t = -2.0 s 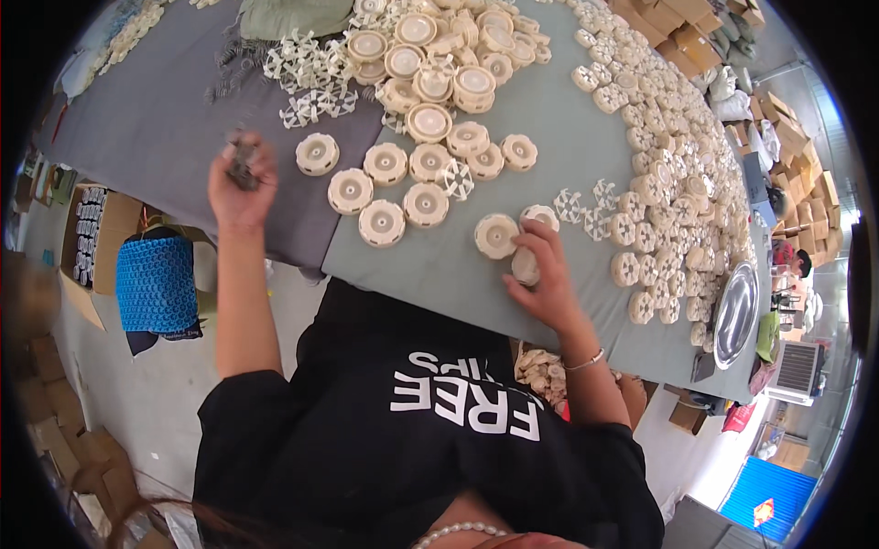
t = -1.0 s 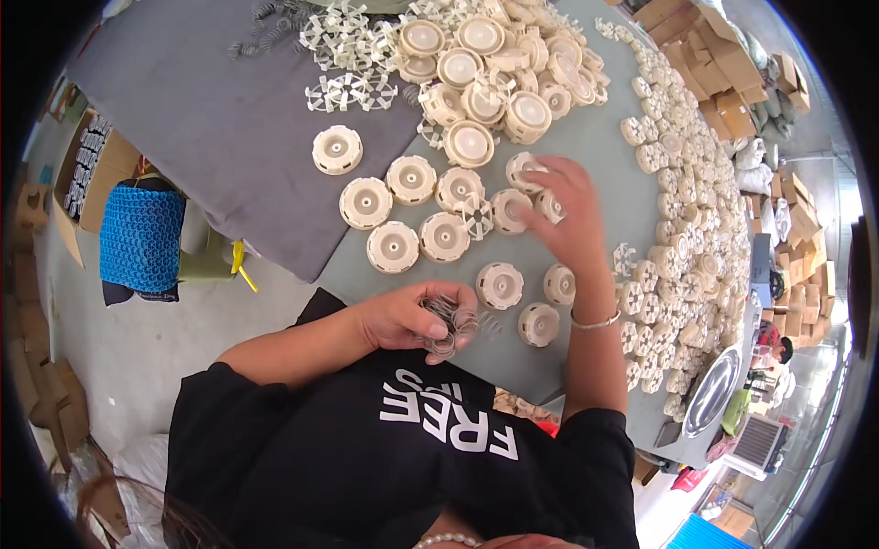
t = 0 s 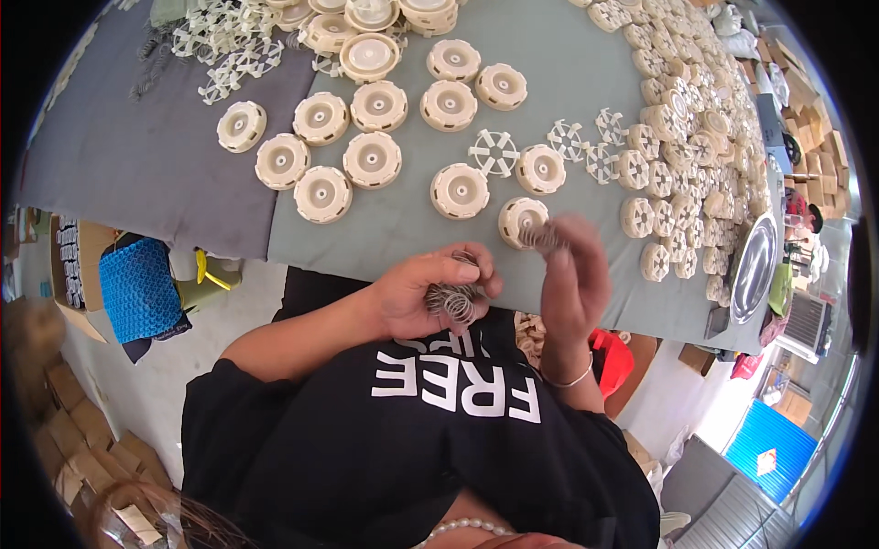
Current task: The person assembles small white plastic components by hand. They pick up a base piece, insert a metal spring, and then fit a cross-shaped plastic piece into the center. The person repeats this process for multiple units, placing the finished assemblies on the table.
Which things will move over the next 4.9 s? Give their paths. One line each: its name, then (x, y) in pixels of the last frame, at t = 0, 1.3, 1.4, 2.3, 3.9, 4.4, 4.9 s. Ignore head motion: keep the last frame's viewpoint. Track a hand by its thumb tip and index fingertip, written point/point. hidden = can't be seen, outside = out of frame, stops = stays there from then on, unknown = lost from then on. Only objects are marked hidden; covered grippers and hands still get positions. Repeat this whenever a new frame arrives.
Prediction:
bunch of metal springs: (453, 294) (446, 270) (446, 270) (450, 281) (413, 138) (435, 127) (430, 113)
metal coil spring: (540, 237) (549, 170) (545, 170) stops
metal coil spring: hidden hidden hidden hidden (556, 107) (517, 92) hidden
left hand: (468, 266)/(485, 271) (478, 237)/(495, 247) (477, 236)/(496, 247) (472, 250)/(488, 245) (399, 92)/(435, 105) (464, 92)/(470, 89) (459, 120)/(458, 97)
right hand: (550, 256)/(555, 226) (542, 182)/(550, 159) (544, 182)/(554, 156) (492, 273)/(509, 233) (551, 112)/(544, 78) (515, 102)/(516, 83) (505, 103)/(500, 79)

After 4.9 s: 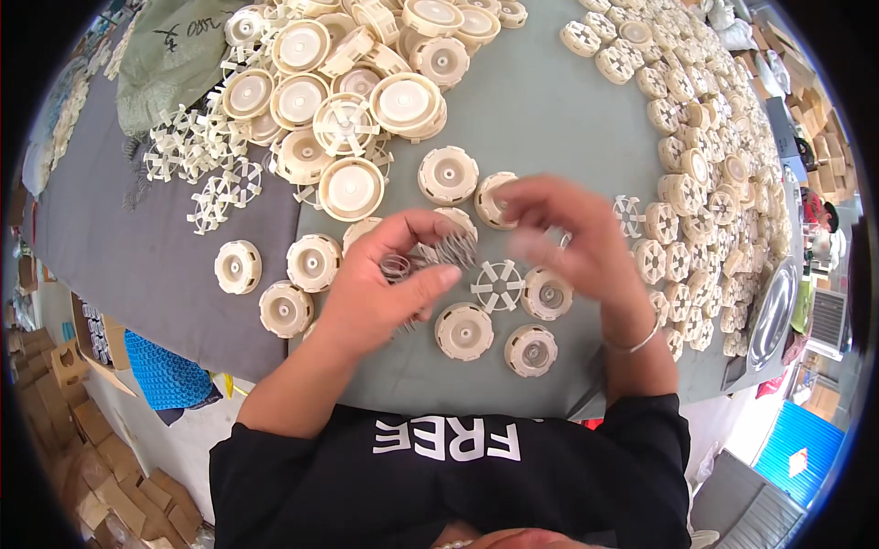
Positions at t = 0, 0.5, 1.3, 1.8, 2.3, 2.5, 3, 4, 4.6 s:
bunch of metal springs: (423, 264) (400, 259) (405, 264) (402, 268) (398, 241) (403, 254) (378, 241) (400, 255) (407, 238)
round cream plastic base: (405, 102) (405, 102) (405, 102) (405, 102) (405, 102) (405, 102) (405, 102) (545, 153) (466, 127)
round cream plastic base: hidden hidden hidden hidden hidden hidden hidden (571, 128) (559, 152)
round cream plastic base: hidden hidden hidden hidden hidden hidden hidden (459, 210) (479, 211)
metal coil spring: hidden (456, 268) (469, 244) (509, 211) hidden hidden hidden hidden hidden
left hand: (453, 274)/(452, 233) (404, 216)/(416, 212) (430, 234)/(443, 220) (415, 215)/(437, 231) (442, 234)/(439, 220) (420, 211)/(433, 218) (369, 176)/(397, 196) (434, 227)/(443, 204) (452, 254)/(447, 212)
right hand: (504, 238)/(498, 206) (471, 285)/(463, 231) (487, 259)/(484, 232) (500, 234)/(509, 206) (461, 241)/(437, 214) (472, 251)/(462, 233) (418, 145)/(409, 90) (563, 127)/(556, 137) (529, 215)/(515, 170)

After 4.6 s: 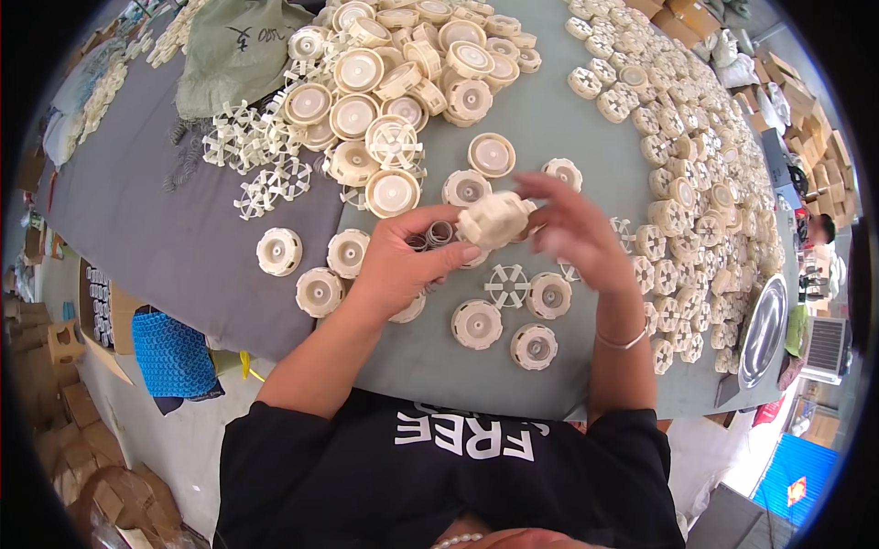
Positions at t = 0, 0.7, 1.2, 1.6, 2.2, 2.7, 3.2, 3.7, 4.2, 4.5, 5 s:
bunch of metal springs: (434, 239) (416, 259) (440, 260) (404, 243) (416, 251) (407, 239) (345, 191) (456, 268) (450, 274) (443, 268) (453, 287)
round cream plastic base: (492, 154) (492, 154) (492, 154) (492, 154) (492, 154) (509, 180) stops
round cream plastic base: (494, 220) (506, 241) (495, 257) (555, 204) (554, 220) stops
white spoked plastic insert: hidden (502, 236) (479, 259) (432, 203) (448, 210) (437, 199) (393, 160) (452, 139) stops
metal coil spring: hidden hidden hidden hidden hidden hidden hidden (497, 264) (582, 217) (578, 216) (566, 218)
left hand: (471, 253)/(467, 221) (467, 279)/(466, 240) (479, 290)/(479, 233) (398, 189)/(423, 207) (423, 196)/(436, 208) (400, 182)/(424, 200) (344, 153)/(346, 140) (488, 277)/(491, 251) (457, 247)/(477, 248) (452, 242)/(470, 238) (476, 268)/(489, 264)
right hand: (535, 225)/(524, 189) (519, 244)/(507, 207) (519, 254)/(507, 223) (568, 216)/(571, 185) (527, 177)/(524, 161) (507, 160)/(505, 143) (437, 228)/(424, 206) (504, 278)/(511, 255) (599, 222)/(591, 198) (581, 219)/(580, 204) (519, 267)/(511, 235)

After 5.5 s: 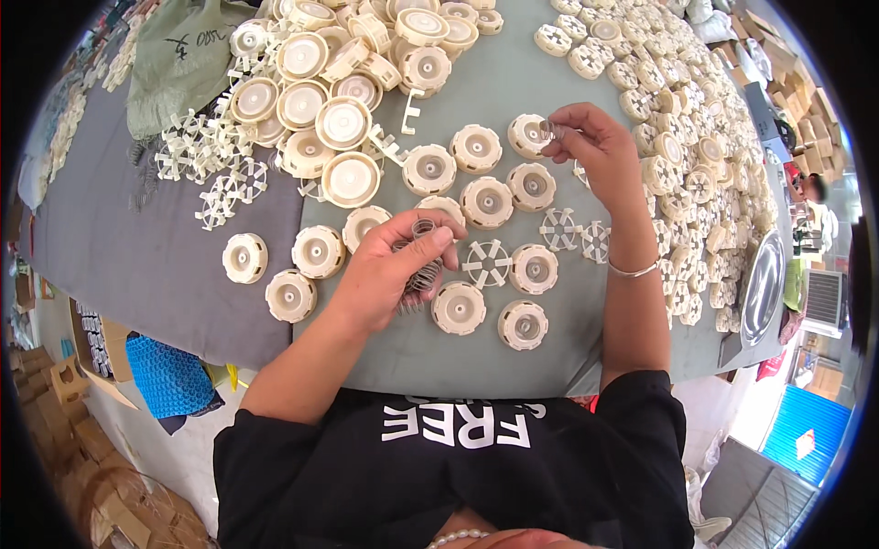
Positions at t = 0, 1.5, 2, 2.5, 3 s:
bunch of metal springs: (422, 264) (412, 268) (404, 254) (442, 304) (423, 393)
left hand: (440, 228)/(460, 233) (430, 226)/(444, 225) (413, 215)/(429, 202) (486, 306)/(474, 279) (443, 355)/(446, 363)
right hand: (566, 132)/(553, 122) (515, 150)/(510, 137) (479, 152)/(478, 135) (487, 308)/(491, 284) (476, 377)/(463, 373)

